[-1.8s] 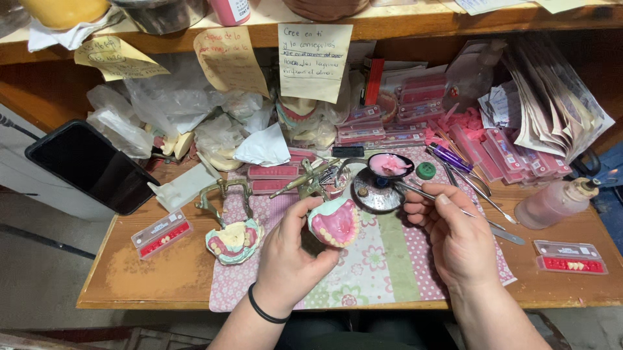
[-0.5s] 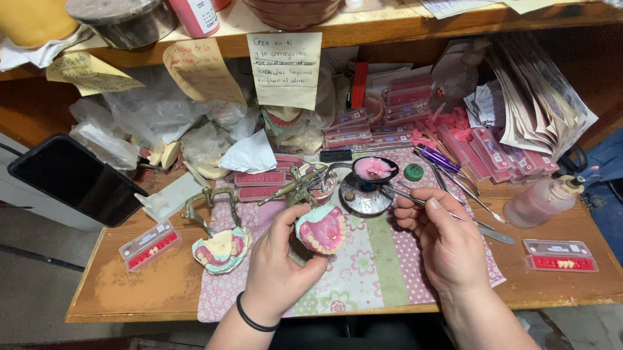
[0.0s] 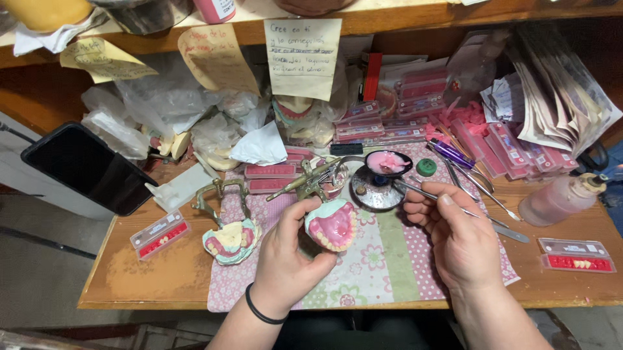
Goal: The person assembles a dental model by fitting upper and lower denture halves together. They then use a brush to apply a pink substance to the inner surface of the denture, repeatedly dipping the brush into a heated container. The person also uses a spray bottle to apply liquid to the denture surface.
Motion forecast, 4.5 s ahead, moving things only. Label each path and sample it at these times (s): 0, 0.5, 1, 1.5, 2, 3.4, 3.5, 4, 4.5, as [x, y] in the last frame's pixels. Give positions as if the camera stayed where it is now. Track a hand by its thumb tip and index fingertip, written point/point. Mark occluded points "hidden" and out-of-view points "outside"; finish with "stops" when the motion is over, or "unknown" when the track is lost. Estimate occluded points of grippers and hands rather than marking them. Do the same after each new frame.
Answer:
thin metal wax spatula: [452, 205] [447, 205] [404, 260] [399, 275] [406, 270] [449, 204] [449, 204] [438, 208] [409, 247]
right hand: [441, 196]/[424, 187] [441, 197]/[426, 189] [415, 273]/[397, 259] [407, 287]/[389, 272] [417, 279]/[400, 269] [441, 196]/[427, 190] [440, 197]/[426, 190] [440, 206]/[421, 195] [418, 256]/[400, 249]

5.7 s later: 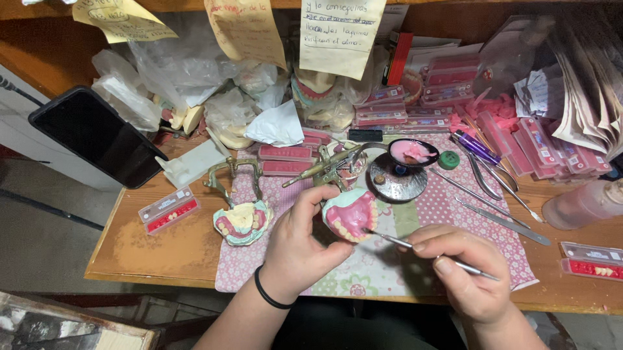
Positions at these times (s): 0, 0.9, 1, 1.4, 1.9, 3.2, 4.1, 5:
thin metal wax spatula: [431, 255] [422, 267] [420, 267] [414, 258] [412, 260] [473, 183] [412, 272] [461, 221]
brass articulator upper arm with pin: [323, 166] [308, 176] [307, 176] [308, 176] [304, 179] [304, 182] [294, 185] [294, 187]
left hand: [349, 244]/[333, 194] [353, 239]/[327, 197] [353, 239]/[328, 199] [352, 238]/[338, 192] [347, 244]/[341, 188] [347, 246]/[342, 185] [344, 238]/[333, 183] [332, 241]/[339, 179]
right hand: [441, 261]/[420, 254] [430, 279]/[408, 266] [426, 280]/[405, 266] [415, 270]/[398, 258] [417, 276]/[398, 257] [489, 181]/[473, 176] [422, 292]/[404, 271] [482, 227]/[464, 219]

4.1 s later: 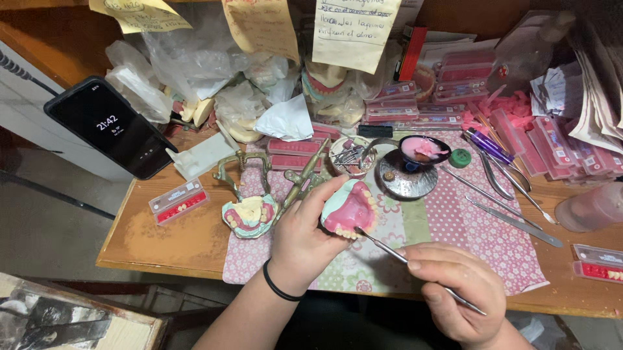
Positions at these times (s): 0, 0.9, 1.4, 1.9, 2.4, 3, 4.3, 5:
thin metal wax spatula: [421, 270] [473, 220] [416, 274] [415, 267] [411, 261] [415, 257] [493, 190] [473, 223]
brass articulator upper arm with pin: [303, 179] [303, 181] [295, 184] [301, 182] [301, 182] [301, 182] [292, 181] [294, 189]
left hand: [351, 234]/[342, 178] [339, 237]/[349, 174] [344, 231]/[341, 174] [352, 231]/[342, 173] [360, 231]/[347, 174] [342, 237]/[350, 174] [341, 226]/[335, 167] [338, 226]/[338, 170]
right hand: [431, 291]/[413, 269] [495, 227]/[476, 218] [422, 288]/[408, 272] [422, 285]/[403, 261] [420, 282]/[401, 257] [423, 275]/[402, 253] [512, 185]/[489, 184] [492, 233]/[470, 222]

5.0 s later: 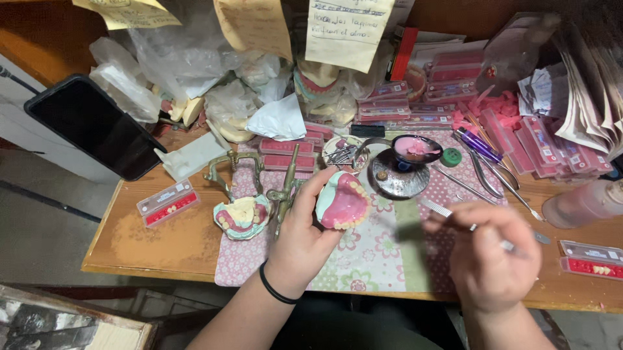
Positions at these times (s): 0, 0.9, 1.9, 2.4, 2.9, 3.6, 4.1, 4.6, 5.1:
thin metal wax spatula: [464, 221] [421, 247] [413, 256] [407, 264] [395, 265] [404, 261] [481, 185] [477, 203] [415, 247]
left hand: [330, 226]/[331, 169] [339, 219]/[324, 167] [343, 223]/[330, 171] [337, 225]/[329, 171] [341, 224]/[331, 171] [344, 227]/[332, 170] [347, 222]/[333, 169] [346, 225]/[336, 172] [347, 228]/[335, 174]
right hand: [483, 231]/[462, 220] [435, 269]/[417, 252] [425, 267]/[403, 254] [415, 280]/[399, 259] [402, 285]/[385, 263] [414, 277]/[394, 256] [499, 181]/[479, 178] [501, 205]/[479, 200] [432, 261]/[411, 247]

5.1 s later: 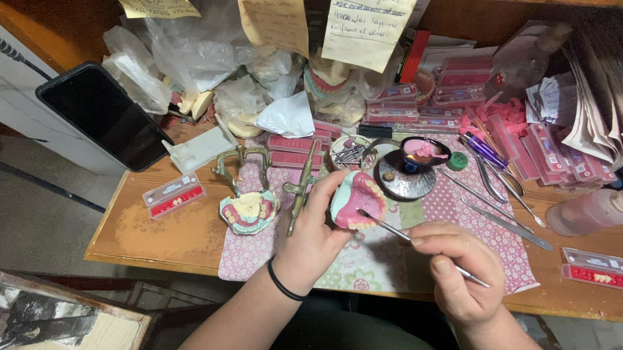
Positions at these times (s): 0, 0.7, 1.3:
thin metal wax spatula: [423, 247] [410, 259] [489, 186]
right hand: [440, 261]/[418, 247] [423, 279]/[400, 256] [506, 180]/[486, 177]

